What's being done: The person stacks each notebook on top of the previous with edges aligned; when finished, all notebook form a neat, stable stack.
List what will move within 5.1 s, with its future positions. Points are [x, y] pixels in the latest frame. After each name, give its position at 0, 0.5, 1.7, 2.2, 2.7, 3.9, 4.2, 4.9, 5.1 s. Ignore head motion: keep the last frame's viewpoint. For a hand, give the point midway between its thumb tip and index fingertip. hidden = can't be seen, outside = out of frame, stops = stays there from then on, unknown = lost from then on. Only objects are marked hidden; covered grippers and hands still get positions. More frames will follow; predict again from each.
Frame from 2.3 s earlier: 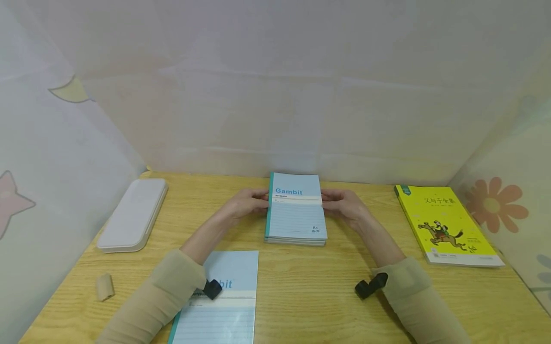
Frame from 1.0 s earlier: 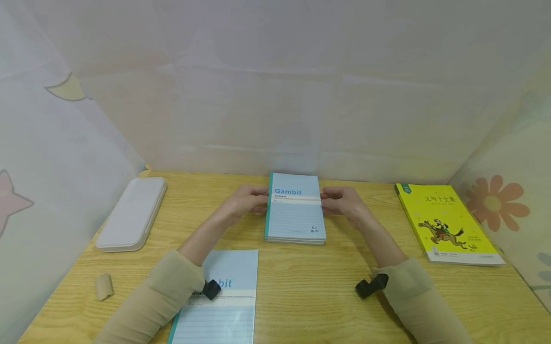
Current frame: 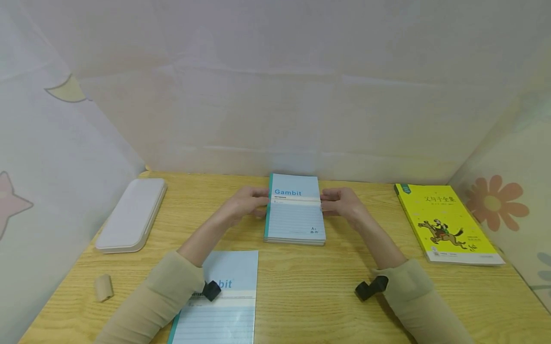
light blue Gambit notebook: [219, 302] [219, 302] [219, 302] [219, 302] [218, 303] [218, 283] [231, 264] [276, 198] [285, 189]
left hand: [265, 197] [264, 195] [210, 214] [184, 240] [186, 250] [185, 249] [193, 233] [237, 183] [246, 176]
right hand: [315, 198] [315, 197] [295, 214] [263, 250] [241, 266] [249, 261] [263, 245] [303, 189] [312, 180]

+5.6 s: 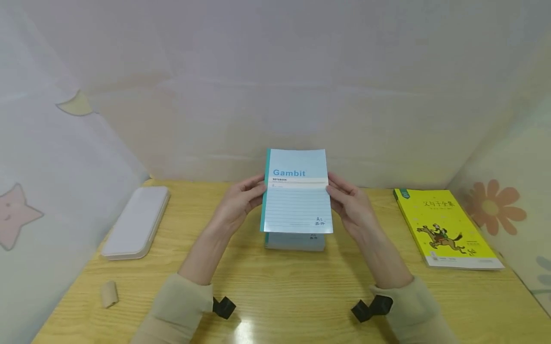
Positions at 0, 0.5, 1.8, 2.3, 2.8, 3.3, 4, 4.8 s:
light blue Gambit notebook: [297, 189] [296, 192] [295, 205] [296, 207] stops
left hand: [260, 181] [261, 183] [261, 201] [262, 204] [261, 205] [262, 206] [264, 205] [265, 201]
right hand: [320, 181] [318, 185] [313, 201] [312, 204] [311, 206] [312, 205] [309, 205] [306, 207]

